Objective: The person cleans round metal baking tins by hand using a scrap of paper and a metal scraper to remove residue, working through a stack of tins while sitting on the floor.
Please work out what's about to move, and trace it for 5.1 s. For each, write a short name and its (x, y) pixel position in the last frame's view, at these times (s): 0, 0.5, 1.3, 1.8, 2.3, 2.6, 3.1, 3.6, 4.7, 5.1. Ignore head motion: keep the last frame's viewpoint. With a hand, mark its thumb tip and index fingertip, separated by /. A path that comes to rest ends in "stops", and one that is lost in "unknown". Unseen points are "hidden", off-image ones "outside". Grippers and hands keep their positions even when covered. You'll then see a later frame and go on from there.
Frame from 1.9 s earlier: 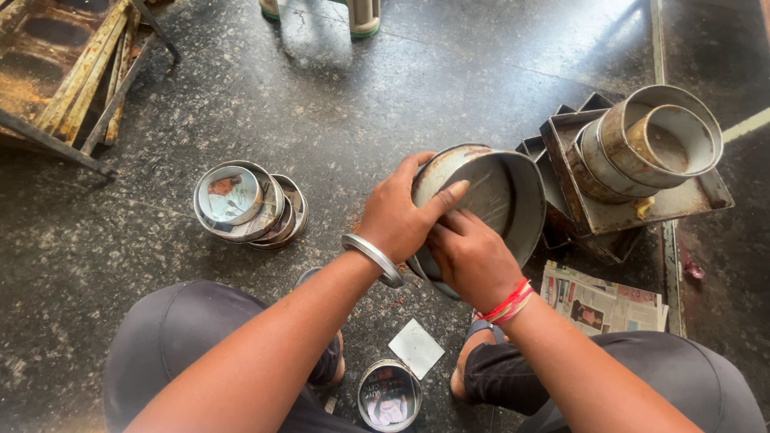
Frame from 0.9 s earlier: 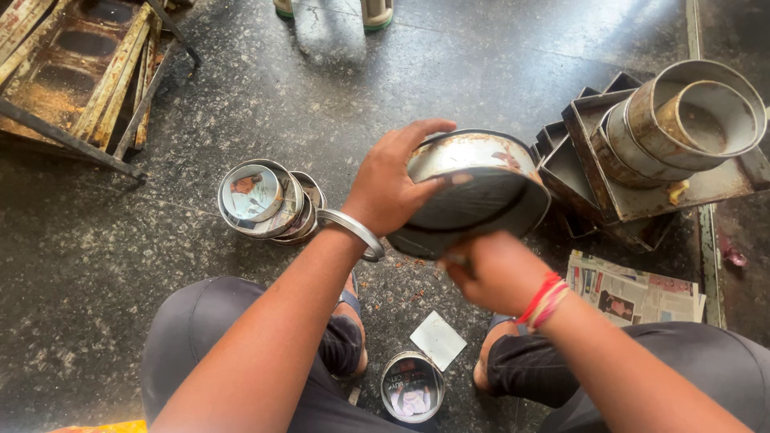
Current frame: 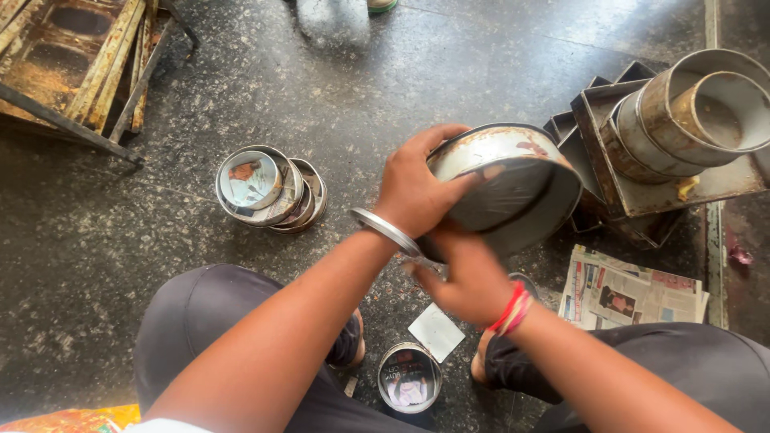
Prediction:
large round metal baking tin: (499, 192) (474, 211) (587, 86) (497, 163) (456, 176) (530, 83) (476, 146) (456, 167) (394, 180) (395, 178)
left hand: (488, 176)/(465, 136) (476, 187)/(461, 145) (538, 231)/(480, 89) (448, 164)/(438, 130) (441, 153)/(414, 137) (479, 168)/(415, 48) (436, 148)/(417, 91) (413, 136)/(403, 131) (397, 149)/(377, 116) (415, 162)/(382, 140)
right hand: (411, 268)/(409, 230) (457, 279)/(470, 272) (492, 232)/(488, 212) (464, 250)/(459, 209) (419, 271)/(400, 237) (457, 220)/(444, 205) (443, 241)/(421, 208) (428, 255)/(409, 231) (502, 195)/(508, 204) (501, 255)/(505, 252)

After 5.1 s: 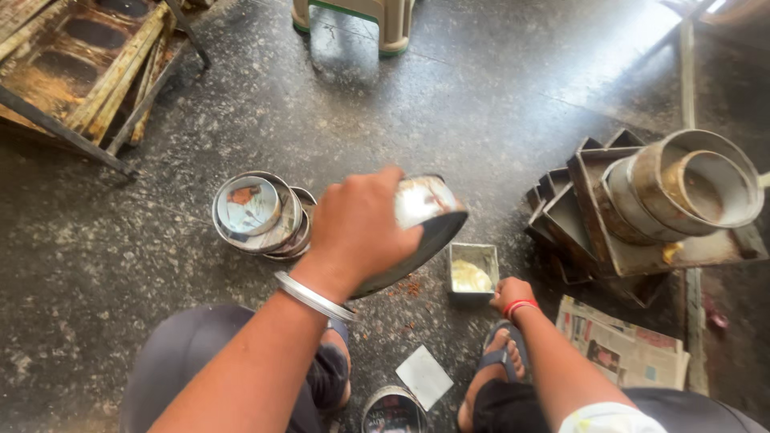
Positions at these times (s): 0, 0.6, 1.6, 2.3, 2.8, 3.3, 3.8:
large round metal baking tin: (407, 231) (410, 226) (419, 248) (436, 319) (442, 324) (458, 315) (459, 320)
left hand: (428, 217)/(395, 191) (412, 219)/(385, 198) (427, 231)/(406, 207) (447, 304)/(433, 269) (444, 317)/(439, 286) (449, 319)/(443, 280) (453, 316)/(444, 277)
right hand: (494, 295)/(497, 292) (457, 260)/(463, 241) (557, 217)/(564, 166) (504, 322)/(514, 258) (505, 304)/(526, 292) (510, 303)/(528, 289) (513, 304)/(506, 266)

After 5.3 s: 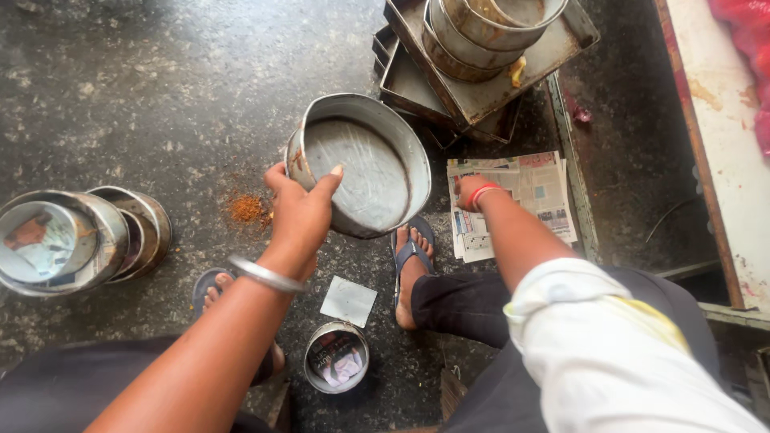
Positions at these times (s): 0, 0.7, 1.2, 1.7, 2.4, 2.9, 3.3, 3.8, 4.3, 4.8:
large round metal baking tin: (359, 165) (362, 120) (361, 164) (366, 237) (91, 309) outside outside outside (31, 372) (93, 305)
piece of newspaper: (525, 198) (533, 181) (530, 189) (494, 160) (112, 266) (60, 280) (27, 300) (125, 250) (99, 294) (112, 292)
left hand: (336, 174)/(291, 167) (344, 170)/(291, 154) (348, 177)/(296, 160) (350, 178)/(297, 161) (181, 181)/(184, 148) (216, 171)/(207, 133) (219, 169)/(209, 132) (214, 172)/(194, 140) (232, 172)/(220, 143) (214, 160)/(217, 142)
right hand: (457, 205)/(456, 194) (469, 209)/(471, 201) (477, 194)/(489, 181) (490, 142)/(484, 135) (284, 243)/(279, 225) (266, 229)/(259, 211) (264, 227)/(262, 204) (288, 240)/(257, 139) (280, 248)/(238, 166) (294, 262)/(238, 216)

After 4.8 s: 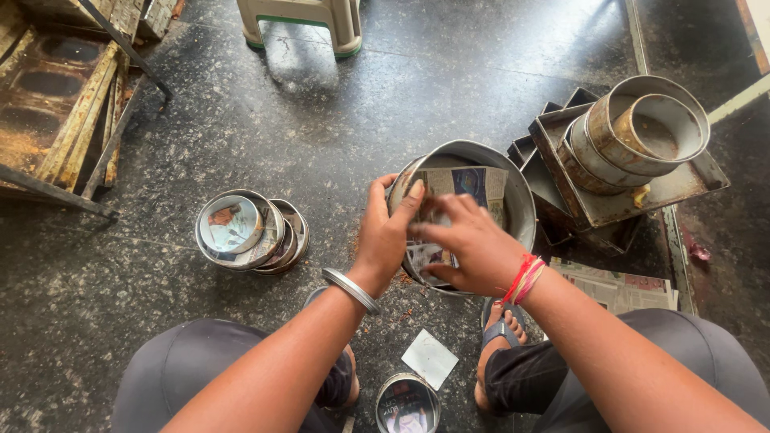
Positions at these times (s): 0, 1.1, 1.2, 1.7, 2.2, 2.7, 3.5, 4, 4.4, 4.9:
large round metal baking tin: (462, 216) (409, 217) (402, 236) (283, 231) (230, 224) stops
piece of newspaper: (460, 216) (409, 224) (402, 241) (276, 233) (227, 226) stops
small round stained baking tin: (659, 129) hidden hidden hidden hidden hidden (651, 118) (655, 113) (708, 88) (499, 226)
left hand: (416, 188)/(406, 180) (366, 145)/(343, 141) (383, 153)/(350, 132) (469, 207)/(442, 161) (455, 190)/(423, 140) (482, 220)/(449, 171) (463, 239)/(441, 199) (463, 241)/(442, 202) (467, 236)/(447, 193) (458, 164)/(434, 152)
right hand: (428, 274)/(407, 229) (476, 218)/(473, 228) (461, 234)/(461, 245) (326, 244)/(337, 252) (387, 296)/(387, 290) (485, 255)/(488, 252) (597, 173)/(625, 144) (653, 134)/(649, 121) (700, 96)/(715, 64) (551, 186)/(541, 147)

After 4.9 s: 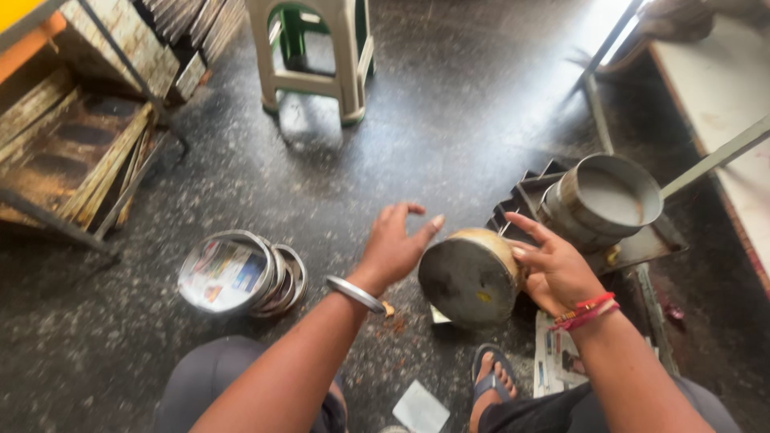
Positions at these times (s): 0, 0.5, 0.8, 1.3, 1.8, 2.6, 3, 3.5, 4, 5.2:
small round stained baking tin: (469, 278) (452, 275) (452, 280) (415, 264) (406, 227) (395, 212) (404, 209) (416, 227) (422, 240) (421, 251)
flat square metal scraper: (420, 408) (420, 408) (420, 408) (420, 408) (406, 392) (493, 256) (466, 233) (471, 224) (478, 225) (490, 213)
left hand: (438, 223)/(419, 212) (425, 222)/(416, 222) (433, 248)/(437, 259) (432, 236)/(418, 251) (384, 196)/(399, 207) (349, 193)/(370, 194) (354, 193)/(381, 194) (371, 202)/(402, 224) (385, 212)/(411, 238) (388, 209)/(408, 233)
right hand: (516, 247)/(509, 214) (490, 242)/(472, 218) (489, 241)/(470, 218) (445, 387)/(450, 375) (411, 423)/(424, 378) (497, 242)/(489, 234) (472, 230)/(465, 227) (467, 220)/(469, 217) (468, 223)/(473, 219) (478, 213)/(485, 204)

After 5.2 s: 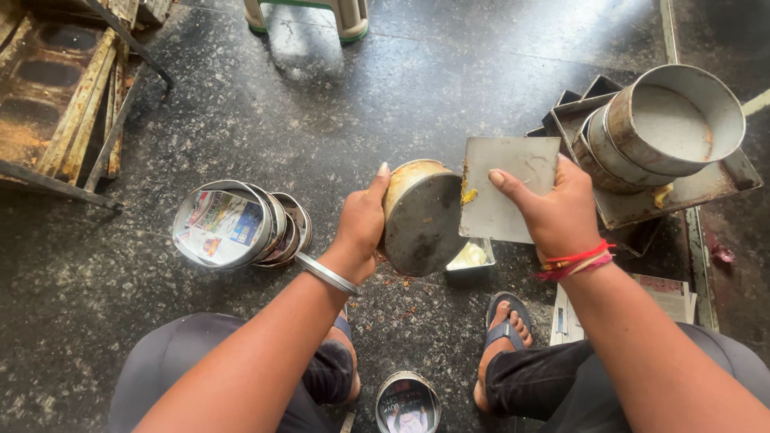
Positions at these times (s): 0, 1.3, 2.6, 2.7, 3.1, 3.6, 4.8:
small round stained baking tin: (423, 218) (411, 198) (417, 205) (414, 206) (412, 201) (412, 197) (423, 203)
flat square metal scraper: (509, 189) (491, 183) (489, 192) (460, 212) (470, 204) (475, 196) (483, 187)
left hand: (381, 168)/(408, 196) (379, 151)/(401, 182) (386, 159)/(410, 184) (386, 159)/(412, 185) (391, 162)/(412, 188) (398, 161)/(407, 193) (387, 160)/(413, 179)
right hand: (494, 174)/(504, 158) (478, 171)/(488, 156) (468, 184)/(482, 167) (448, 208)/(460, 184) (459, 193)/(477, 166) (460, 195)/(480, 168) (465, 184)/(473, 169)

